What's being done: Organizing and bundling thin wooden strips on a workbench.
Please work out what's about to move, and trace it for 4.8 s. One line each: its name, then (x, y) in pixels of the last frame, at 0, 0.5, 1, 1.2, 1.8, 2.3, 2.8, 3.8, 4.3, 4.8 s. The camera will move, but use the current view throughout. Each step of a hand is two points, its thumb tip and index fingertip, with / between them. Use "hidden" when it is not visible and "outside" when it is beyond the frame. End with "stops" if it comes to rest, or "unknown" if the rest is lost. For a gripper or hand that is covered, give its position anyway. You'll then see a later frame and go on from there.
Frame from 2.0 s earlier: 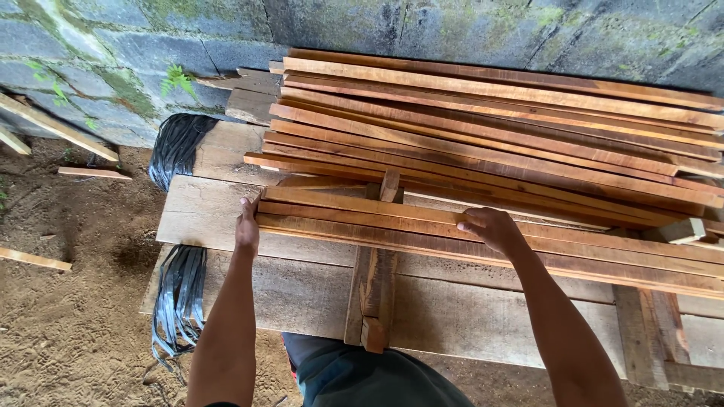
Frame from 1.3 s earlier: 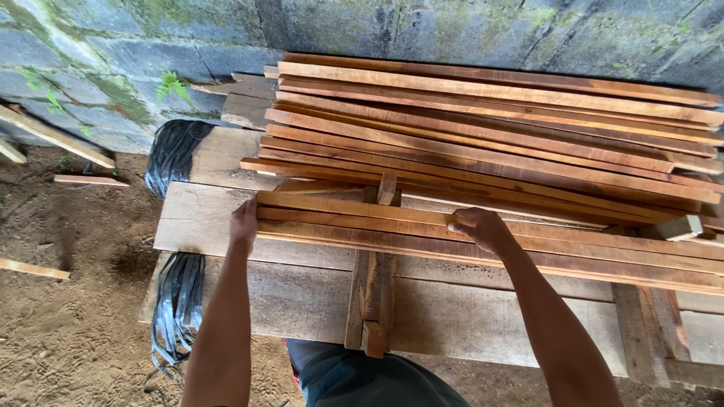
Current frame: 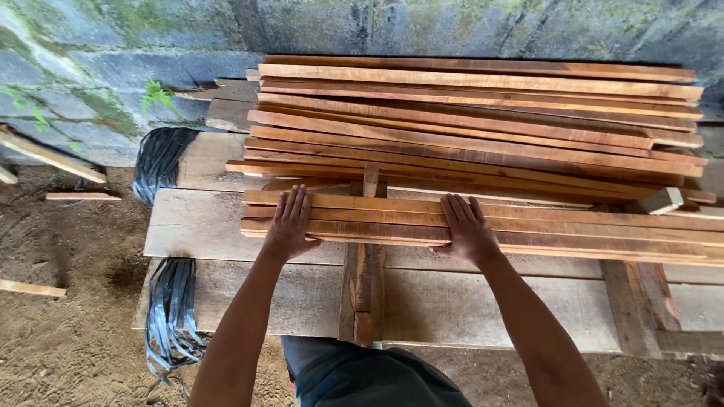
stack of thin wooden strips: (489, 225) (487, 223) (487, 223) (488, 220) (478, 222) (486, 219) (469, 218) (473, 217) stops
left hand: (317, 245)/(310, 194) (348, 249)/(342, 193) (349, 247)/(353, 199) (368, 246)/(381, 208) (404, 243)/(424, 201) (415, 247)/(433, 198) (403, 247)/(413, 192) (409, 240)/(418, 183) (402, 243)/(418, 197) (395, 239)/(422, 198)
right hand: (436, 248)/(441, 198) (433, 251)/(442, 199) (435, 247)/(444, 197) (432, 247)/(444, 196) (431, 245)/(438, 198) (471, 248)/(467, 201) (577, 254)/(572, 200) (572, 255)/(586, 197) (583, 248)/(594, 202) (584, 258)/(595, 213)

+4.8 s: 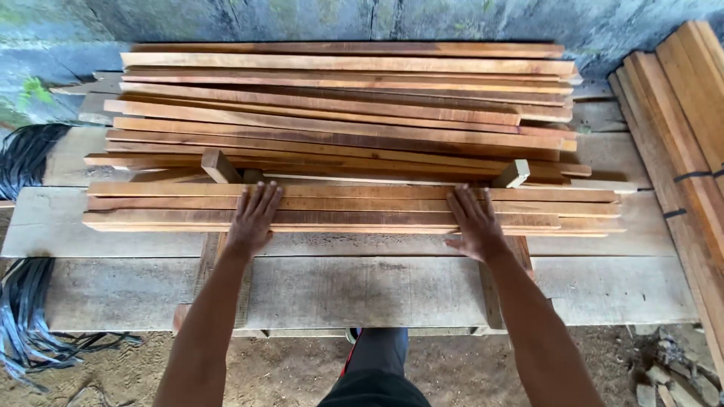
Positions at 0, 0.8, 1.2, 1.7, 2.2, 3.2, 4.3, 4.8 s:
stack of thin wooden strips: (360, 219) (360, 229) (363, 253) (364, 278) (369, 286) (346, 291) (375, 303) (376, 299)
left hand: (267, 232)/(280, 188) (270, 226)/(289, 200) (271, 243)/(284, 222) (271, 265)/(281, 250) (275, 274)/(280, 269) (327, 289)/(331, 284) (287, 280)/(271, 282) (291, 281)/(274, 278)
right hand: (451, 241)/(447, 194) (463, 239)/(448, 206) (465, 262)/(453, 227) (472, 280)/(463, 250) (475, 283)/(469, 259) (344, 299)/(351, 289) (448, 287)/(472, 305) (452, 277)/(463, 283)

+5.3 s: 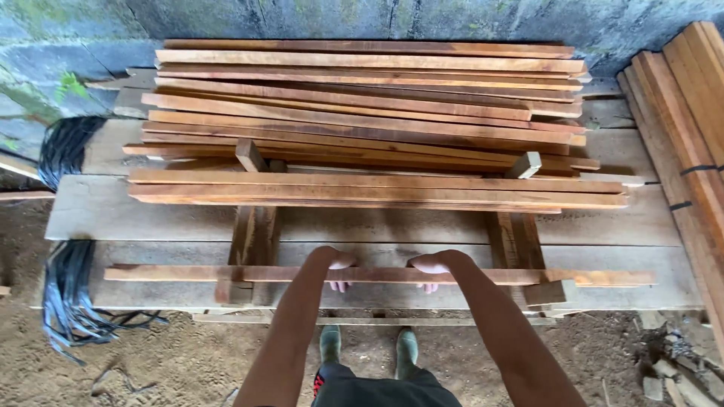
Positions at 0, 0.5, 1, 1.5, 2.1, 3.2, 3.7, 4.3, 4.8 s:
stack of thin wooden strips: (382, 196) (382, 196) (382, 196) (374, 194) (381, 203) (380, 208) (377, 204) (377, 215) (376, 234)
left hand: (364, 279)/(356, 280) (361, 266)/(353, 271) (343, 214)/(341, 224) (306, 184)/(308, 201) (308, 197)/(309, 207) (313, 188)/(312, 186) (312, 195)/(309, 197) (311, 208)/(303, 208) (309, 227)/(303, 230)
right hand: (401, 265)/(416, 283) (364, 260)/(378, 281) (386, 207)/(384, 216) (451, 183)/(444, 205) (454, 190)/(448, 204) (434, 188)/(441, 195) (437, 199)/(443, 201) (435, 210)/(444, 211) (437, 229)/(447, 231)

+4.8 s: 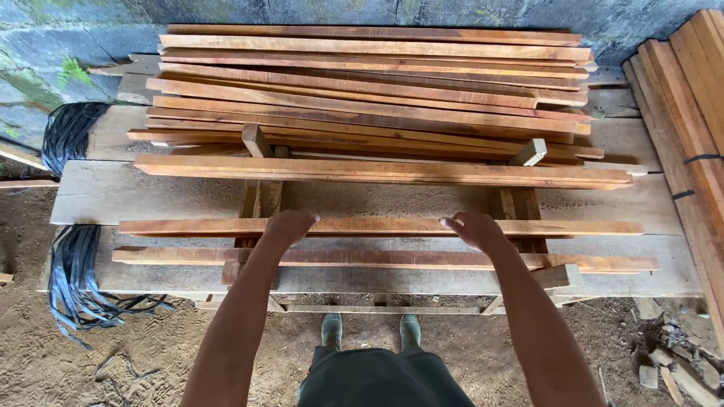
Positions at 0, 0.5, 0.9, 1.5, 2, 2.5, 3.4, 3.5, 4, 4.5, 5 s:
stack of thin wooden strips: (382, 226) (381, 238) (383, 241) (384, 238) (384, 238) (391, 241) (377, 237) stops
left hand: (315, 219)/(308, 222) (313, 229)/(303, 237) (322, 245)/(304, 240) (317, 261)/(314, 236) (293, 262)/(287, 234) (346, 252)/(325, 241) (352, 229)/(341, 234) (346, 219)/(345, 218) (321, 184)/(315, 169) (317, 182)/(316, 167) (333, 159)/(313, 164)
right hand: (446, 222)/(454, 224) (445, 234)/(454, 238) (438, 257)/(454, 242) (441, 261)/(435, 239) (471, 266)/(467, 233) (435, 246)/(452, 240) (424, 226)/(428, 228) (434, 205)/(436, 203) (442, 185)/(447, 166) (437, 185)/(438, 170) (422, 161)/(436, 168)

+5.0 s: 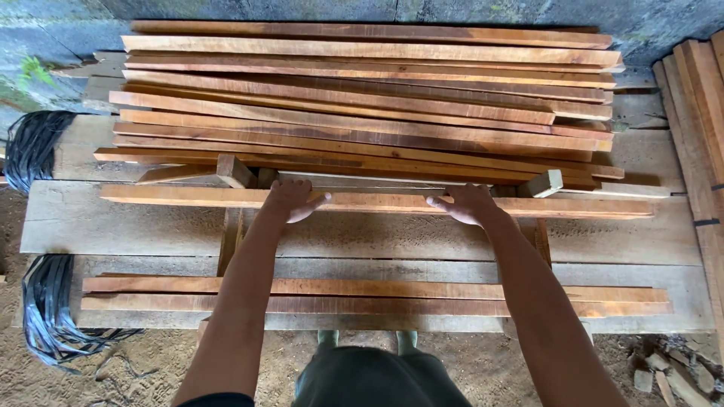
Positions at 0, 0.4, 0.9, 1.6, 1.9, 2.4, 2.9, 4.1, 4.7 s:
stack of thin wooden strips: (378, 202) (378, 203) (369, 231) (369, 274) (372, 280) (375, 285) (378, 281) stops
left hand: (328, 196)/(306, 196) (318, 191)/(306, 198) (311, 216)/(301, 217) (307, 246)/(296, 251) (306, 248)/(297, 256) (305, 259)/(300, 258) (304, 254)/(299, 257) (268, 253)/(261, 261) (310, 253)/(300, 265)
right hand: (430, 199)/(445, 201) (425, 195)/(445, 202) (425, 224)/(444, 228) (429, 264)/(449, 263) (435, 258)/(451, 266) (445, 267)/(457, 259) (451, 259)/(467, 263) (484, 268)/(494, 270) (458, 268)/(468, 278)

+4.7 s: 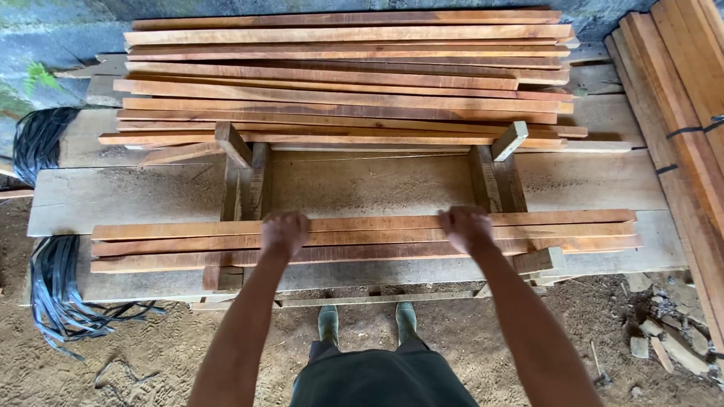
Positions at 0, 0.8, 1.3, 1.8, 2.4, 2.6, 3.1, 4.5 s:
stack of thin wooden strips: (368, 252) (379, 254) (381, 257) (388, 255) (389, 257) (387, 255) (383, 252) (371, 249)
stack of thin wooden strips: (368, 237) (379, 239) (381, 241) (388, 240) (389, 241) (387, 240) (383, 237) (371, 234)
stack of thin wooden strips: (368, 224) (380, 226) (381, 227) (389, 227) (390, 228) (389, 227) (385, 224) (369, 221)
left hand: (306, 215)/(297, 229) (361, 219)/(355, 226) (366, 217)/(359, 226) (349, 215)/(346, 222) (392, 219)/(383, 227) (401, 218)/(389, 227) (401, 217)/(389, 224) (287, 220)/(281, 221)
right hand: (439, 218)/(450, 230) (418, 223)/(429, 233) (488, 210)/(493, 221) (494, 213)/(495, 216) (493, 213)/(494, 216) (489, 213)/(493, 225) (488, 213)/(493, 228) (394, 209)/(403, 220)

